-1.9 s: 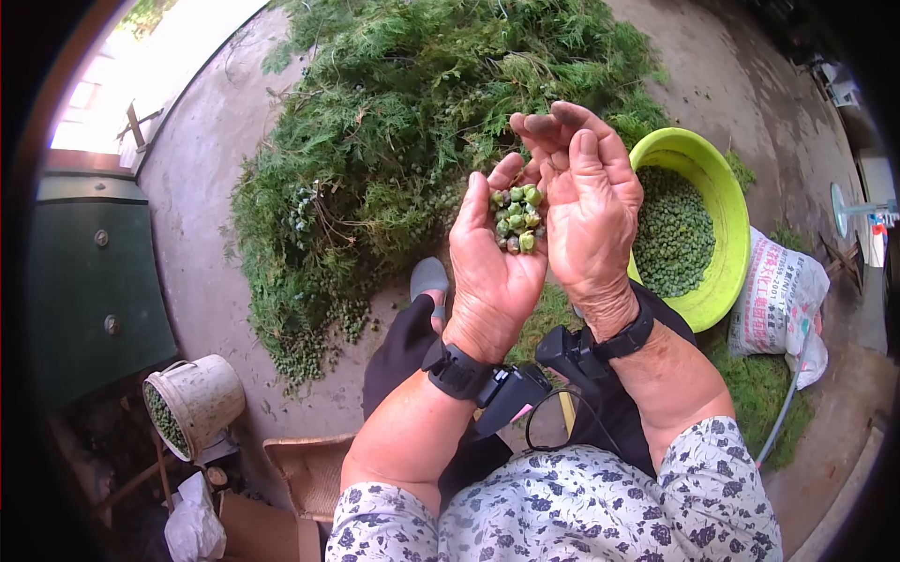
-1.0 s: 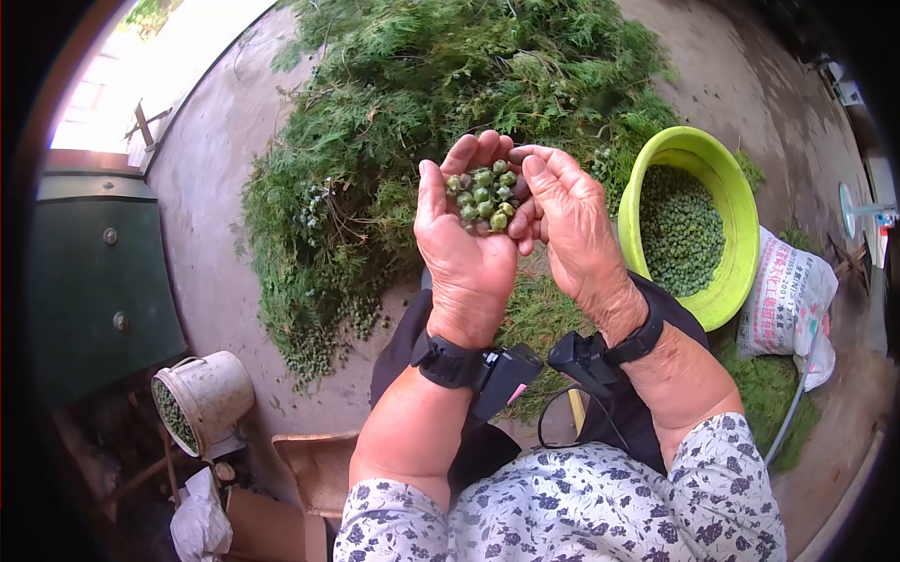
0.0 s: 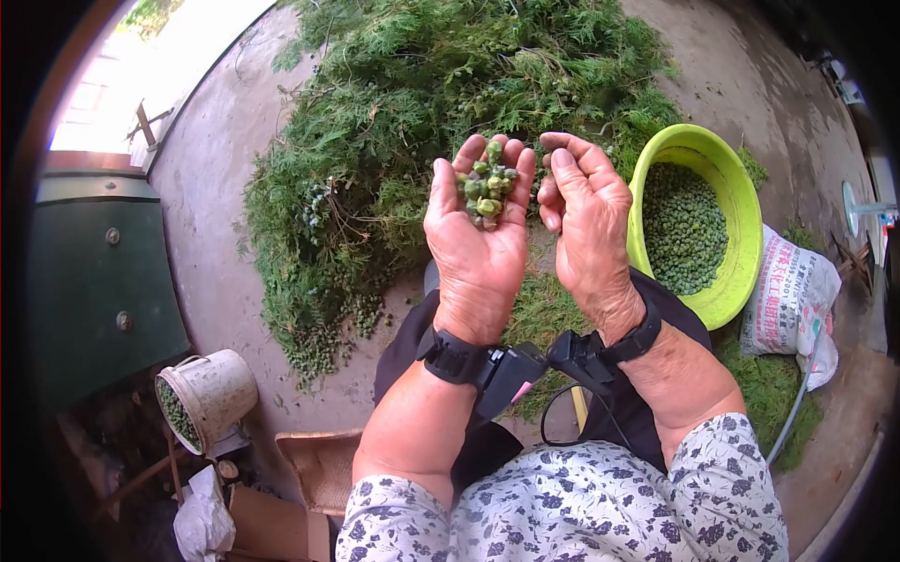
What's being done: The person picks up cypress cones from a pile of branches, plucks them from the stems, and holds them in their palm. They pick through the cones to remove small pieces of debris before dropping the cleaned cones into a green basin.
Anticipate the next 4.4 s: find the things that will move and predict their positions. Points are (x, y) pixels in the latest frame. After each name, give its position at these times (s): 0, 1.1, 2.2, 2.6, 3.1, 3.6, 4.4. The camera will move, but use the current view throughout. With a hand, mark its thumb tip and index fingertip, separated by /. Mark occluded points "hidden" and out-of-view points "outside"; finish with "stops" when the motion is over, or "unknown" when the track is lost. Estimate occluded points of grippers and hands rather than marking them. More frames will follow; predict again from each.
handful of green cypress cones: (487, 184) (483, 188) (517, 191) (520, 209) (531, 203) (542, 199) (544, 196)
left hand: (435, 162)/(475, 143) (422, 160)/(469, 138) (451, 159)/(512, 146) (486, 175)/(524, 172) (495, 175)/(528, 171) (513, 178)/(531, 167) (516, 185)/(509, 169)
right hand: (558, 150)/(538, 142) (557, 160)/(518, 166) (681, 133)/(661, 132) (576, 150)/(546, 160) (577, 160)/(547, 166) (572, 162)/(547, 166) (568, 158)/(545, 162)

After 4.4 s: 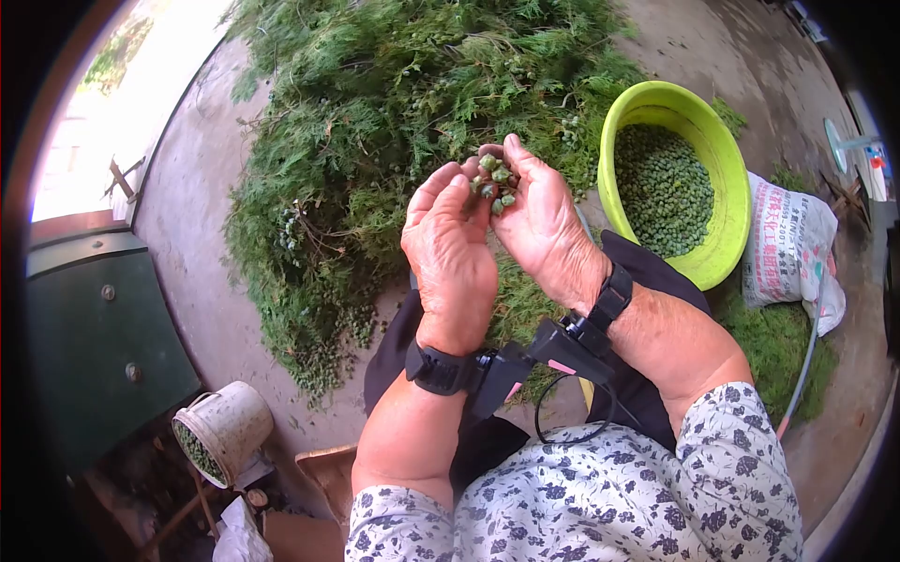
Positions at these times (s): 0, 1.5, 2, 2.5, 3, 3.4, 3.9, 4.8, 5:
handful of green cypress cones: (494, 183) (516, 149) (478, 190) (450, 186) (447, 184) (449, 186) (446, 186) (469, 200) (470, 197)
left hand: (459, 178)/(451, 163) (395, 162)/(433, 135) (431, 160)/(461, 140) (399, 160)/(441, 127) (393, 158)/(434, 123) (394, 160)/(438, 125) (390, 159)/(429, 127) (359, 169)/(431, 134) (358, 171)/(426, 134)
right hand: (512, 139)/(488, 148) (566, 83)/(492, 97) (566, 94)/(477, 104) (537, 99)/(523, 87) (485, 163)/(467, 148) (482, 151)/(477, 143) (479, 162)/(468, 160) (492, 143)/(457, 170) (498, 139)/(460, 167)

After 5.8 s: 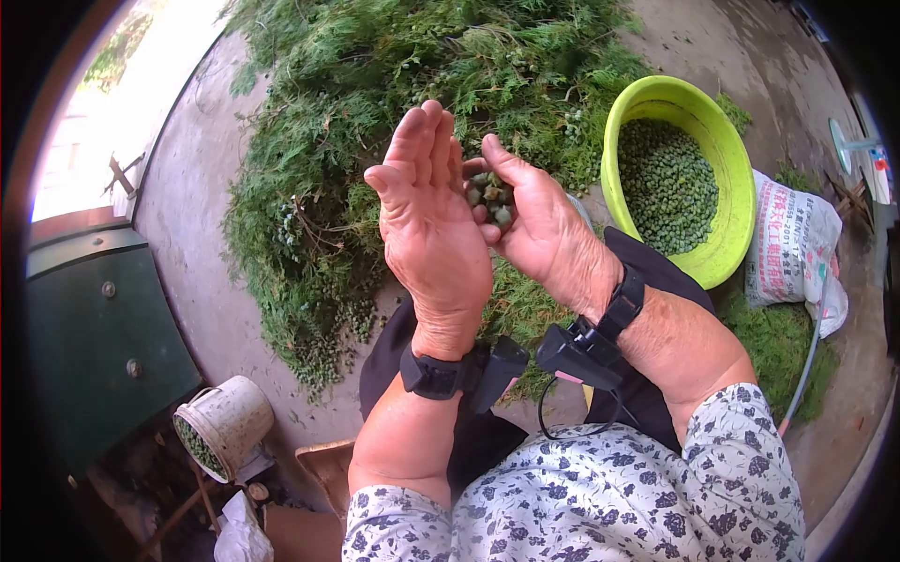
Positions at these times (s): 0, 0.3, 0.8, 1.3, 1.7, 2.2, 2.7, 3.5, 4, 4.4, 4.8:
handful of green cypress cones: (491, 200) (496, 198) (498, 195) (505, 186) (502, 193) (511, 153) (470, 190) (436, 182) (432, 182) (442, 182) (445, 186)
left hand: (354, 179)/(418, 113) (344, 171)/(397, 118) (456, 169)/(456, 153) (465, 186)/(462, 168) (475, 179)/(470, 160) (417, 164)/(450, 144) (408, 160)/(445, 130) (373, 158)/(421, 119) (370, 158)/(417, 121) (369, 157)/(425, 110) (376, 155)/(441, 108)
right hand: (492, 135)/(468, 170) (496, 129)/(467, 167) (497, 125)/(469, 165) (509, 118)/(475, 155) (504, 117)/(465, 160) (559, 85)/(488, 106) (578, 103)/(473, 102) (478, 187)/(468, 150) (514, 149)/(514, 139) (490, 184)/(480, 158) (474, 197)/(451, 172)

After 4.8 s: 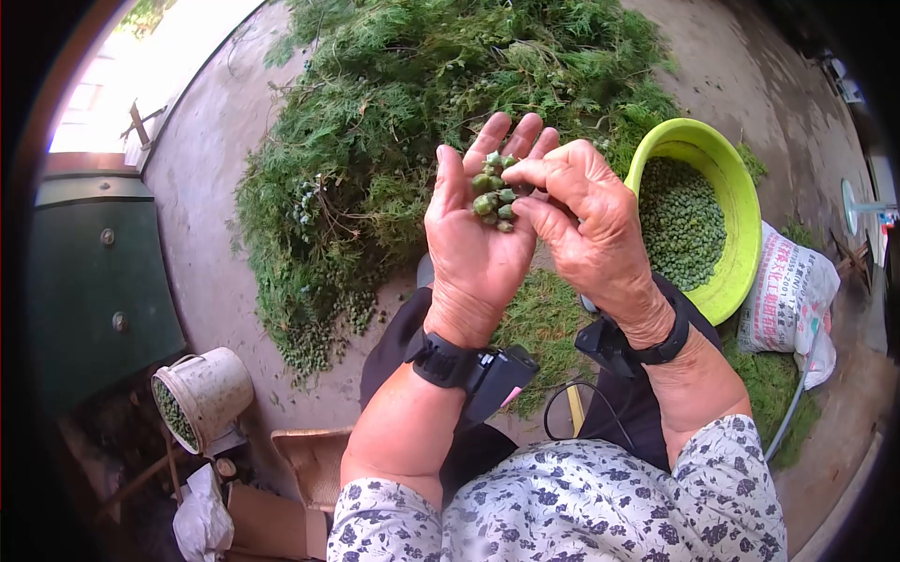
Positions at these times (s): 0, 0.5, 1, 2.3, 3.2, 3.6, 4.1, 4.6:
handful of green cypress cones: (496, 191) (496, 191) (480, 192) (531, 213) (533, 223) (604, 187) hidden hidden
left hand: (436, 147)/(505, 115) (433, 146)/(510, 116) (432, 152)/(475, 130) (420, 152)/(491, 126) (441, 153)/(492, 140) (412, 152)/(452, 144) (352, 171)/(380, 160) (312, 200)/(334, 187)
right hand: (527, 207)/(513, 179) (526, 197)/(513, 172) (571, 148)/(545, 157) (542, 161)/(515, 183) (542, 164)/(516, 188) (619, 142)/(599, 160) (752, 181)/(731, 169) (520, 230)/(510, 236)

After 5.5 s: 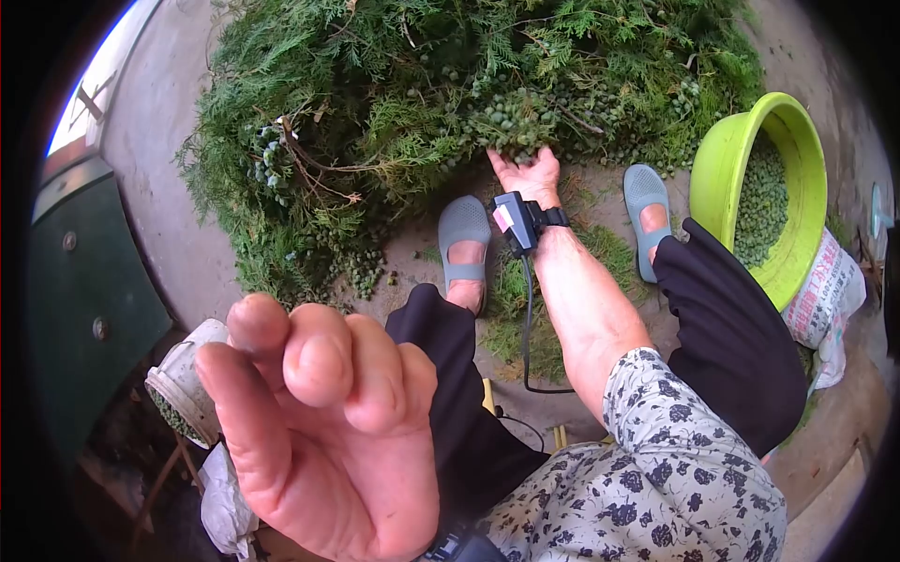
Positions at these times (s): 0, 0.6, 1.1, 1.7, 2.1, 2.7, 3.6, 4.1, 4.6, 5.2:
handful of cypress cones with leafy bits: (517, 129) (538, 122) (614, 60) (701, 296) (701, 311) (735, 249) (652, 505) (621, 530) (669, 511) (671, 508)
left hand: (197, 363)/(236, 275) (200, 273)/(276, 168) (299, 149)/(397, 96) (592, 264)/(759, 163) (619, 217)/(781, 183) (781, 245)/(850, 232) outside outside (680, 526)/(697, 517) (683, 512)/(699, 501)
right hand: (540, 138)/(521, 129) (570, 107)/(537, 108) (696, 23)/(640, 25) unknown

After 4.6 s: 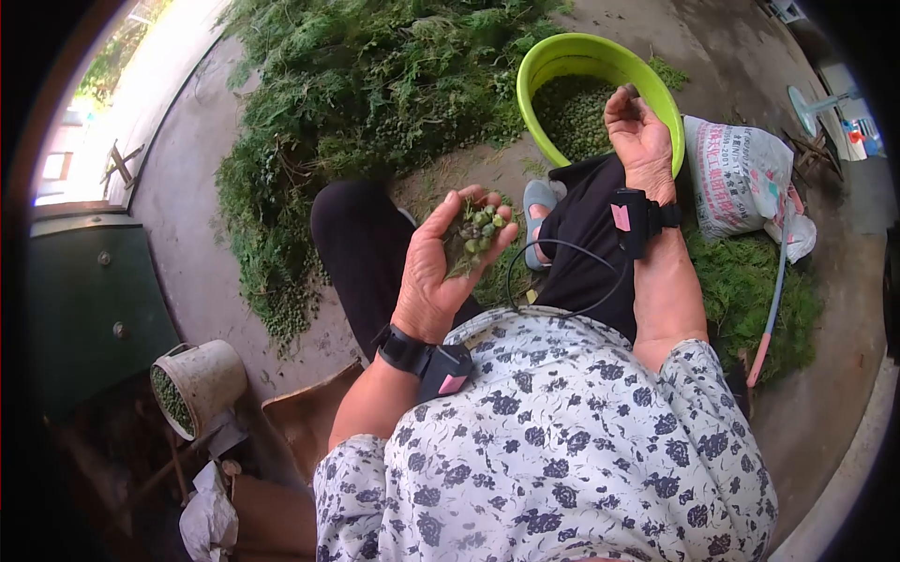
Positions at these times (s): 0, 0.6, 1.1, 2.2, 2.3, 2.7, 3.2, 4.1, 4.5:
handful of cypress cones with leafy bits: (477, 232) (489, 239) (476, 249) (466, 246) (463, 245) (452, 238) (461, 238) (452, 235) (448, 226)
left hand: (449, 195)/(474, 194) (461, 200)/(488, 201) (445, 206)/(476, 205) (432, 208)/(474, 207) (431, 210)/(470, 206) (420, 209)/(453, 196) (427, 208)/(456, 198) (424, 205)/(451, 193) (413, 204)/(444, 188)
right hand: (639, 96)/(633, 89) (496, 174)/(478, 187) (468, 212)/(454, 207) (475, 190)/(473, 191) (484, 180)/(481, 182) (516, 176)/(507, 167) (461, 211)/(453, 199) (451, 237)/(443, 228) (494, 159)/(491, 137)

